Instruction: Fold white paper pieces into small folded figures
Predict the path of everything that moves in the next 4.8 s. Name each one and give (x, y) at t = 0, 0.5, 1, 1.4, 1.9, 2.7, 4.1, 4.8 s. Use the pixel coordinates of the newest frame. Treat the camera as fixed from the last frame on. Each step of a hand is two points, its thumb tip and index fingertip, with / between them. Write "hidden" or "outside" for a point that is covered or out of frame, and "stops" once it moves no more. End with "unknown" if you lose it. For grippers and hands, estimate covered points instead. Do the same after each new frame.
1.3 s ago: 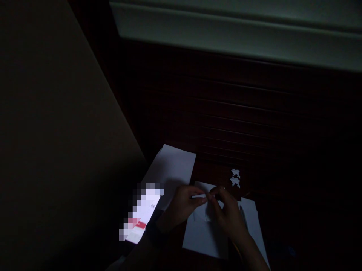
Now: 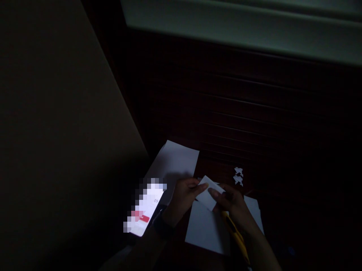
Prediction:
small folded white paper: (209, 193) (208, 187) (209, 190) (208, 193) (208, 192) (208, 194) (210, 198) (206, 205)
left hand: (208, 185)/(207, 190) (204, 182)/(204, 187) (209, 184)/(209, 188) (209, 186)/(210, 187) (211, 185)/(212, 188) (209, 188)/(210, 190) (211, 197)/(210, 197) (208, 201)/(208, 205)
right hand: (215, 193)/(212, 192) (221, 188)/(222, 184) (220, 187)/(220, 191) (219, 188)/(219, 192) (220, 188)/(219, 192) (218, 190)/(219, 188) (215, 196)/(216, 189) (212, 197)/(208, 195)

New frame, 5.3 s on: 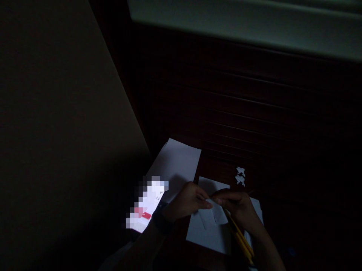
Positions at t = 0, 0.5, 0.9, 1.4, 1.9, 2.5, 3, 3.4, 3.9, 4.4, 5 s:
small folded white paper: (211, 211) (210, 210) (210, 210) (209, 204) (208, 204) (208, 204) (205, 207) (204, 214) (205, 215) (207, 208) (207, 199)
left hand: (214, 207)/(212, 205) (213, 201)/(213, 197) (213, 201)/(213, 197) (211, 197)/(213, 198) (211, 197)/(214, 199) (210, 199)/(213, 200) (211, 196)/(213, 196) (210, 193)/(212, 194) (212, 194)/(213, 194) (213, 199)/(213, 196) (211, 191)/(212, 186)
right hand: (217, 200)/(213, 199) (218, 196)/(217, 193) (217, 198)/(216, 196) (216, 197)/(216, 192) (217, 197)/(218, 195) (217, 201)/(215, 199) (217, 202)/(214, 198) (217, 212)/(214, 208) (216, 208)/(217, 209) (217, 199)/(217, 201) (217, 193)/(216, 202)

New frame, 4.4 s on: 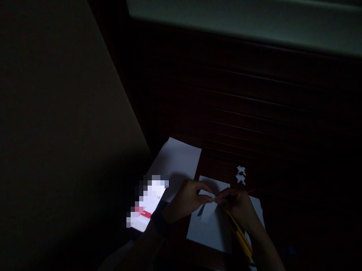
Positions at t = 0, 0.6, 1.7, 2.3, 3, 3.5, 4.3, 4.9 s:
small folded white paper: (207, 207) (207, 198) (207, 195) (209, 199) (211, 202) stops
left hand: (214, 198)/(214, 195) (211, 190)/(212, 185) (211, 185)/(210, 184) (213, 190)/(213, 191) (216, 194)/(217, 192) (214, 192)/(212, 193) (212, 191)/(211, 192) (214, 194)/(211, 195)
right hand: (217, 198)/(217, 200) (217, 192)/(216, 201) (217, 190)/(211, 189) (216, 192)/(214, 189) (220, 190)/(219, 191) (217, 191)/(216, 192) stops

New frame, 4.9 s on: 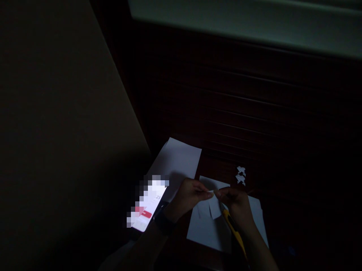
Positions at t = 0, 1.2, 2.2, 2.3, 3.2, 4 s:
small folded white paper: (209, 203) (208, 200) (202, 207) (198, 198) (199, 199) (213, 196)
left hand: (214, 195)/(211, 196) (211, 189)/(209, 189) (208, 186)/(208, 189) (201, 178)/(201, 181) (203, 179)/(203, 184) (212, 191)/(214, 193)
right hand: (218, 192)/(216, 193) (216, 192)/(217, 203) (210, 198)/(213, 212) (212, 200)/(213, 213) (216, 199)/(211, 203) (224, 189)/(222, 195)

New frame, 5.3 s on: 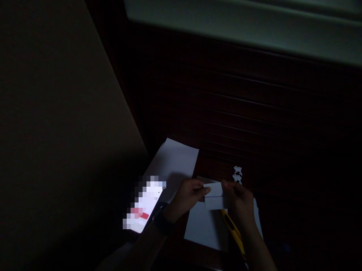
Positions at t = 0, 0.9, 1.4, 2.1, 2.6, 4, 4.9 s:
small folded white paper: (213, 194) (204, 186) (209, 187) (211, 189) (213, 188) (209, 188) (210, 186)
left hand: (211, 188)/(212, 190) (199, 173)/(199, 180) (206, 185)/(206, 178) (201, 180)/(209, 181) (211, 193)/(210, 179) (202, 178)/(206, 178) (207, 184)/(207, 178)
right hand: (227, 184)/(222, 185) (217, 191)/(217, 180) (220, 188)/(224, 171) (225, 188)/(219, 186) (216, 188)/(219, 182) (215, 194)/(215, 182) (222, 183)/(219, 175)

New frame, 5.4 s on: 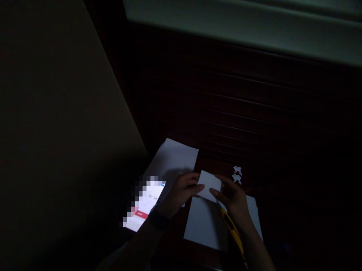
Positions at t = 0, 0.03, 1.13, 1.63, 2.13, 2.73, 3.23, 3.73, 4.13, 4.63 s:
small folded white paper: (209, 186) (209, 187) (208, 186) (210, 186) (214, 186) (205, 191) (213, 185) (210, 188) (206, 193) (207, 200)
left hand: (205, 185)/(206, 177) (205, 185)/(206, 177) (205, 182)/(206, 179) (206, 191)/(209, 183) (207, 187)/(208, 181) (204, 182)/(206, 176) (204, 182)/(204, 173) (204, 187)/(205, 178) (203, 185)/(205, 182) (204, 195)/(207, 195)
right hand: (216, 189)/(216, 177) (215, 190)/(216, 177) (221, 189)/(217, 183) (224, 184)/(224, 181) (228, 182)/(230, 175) (213, 197)/(207, 177) (223, 182)/(219, 183) (226, 181)/(218, 186) (219, 187)/(215, 189) (223, 196)/(216, 189)

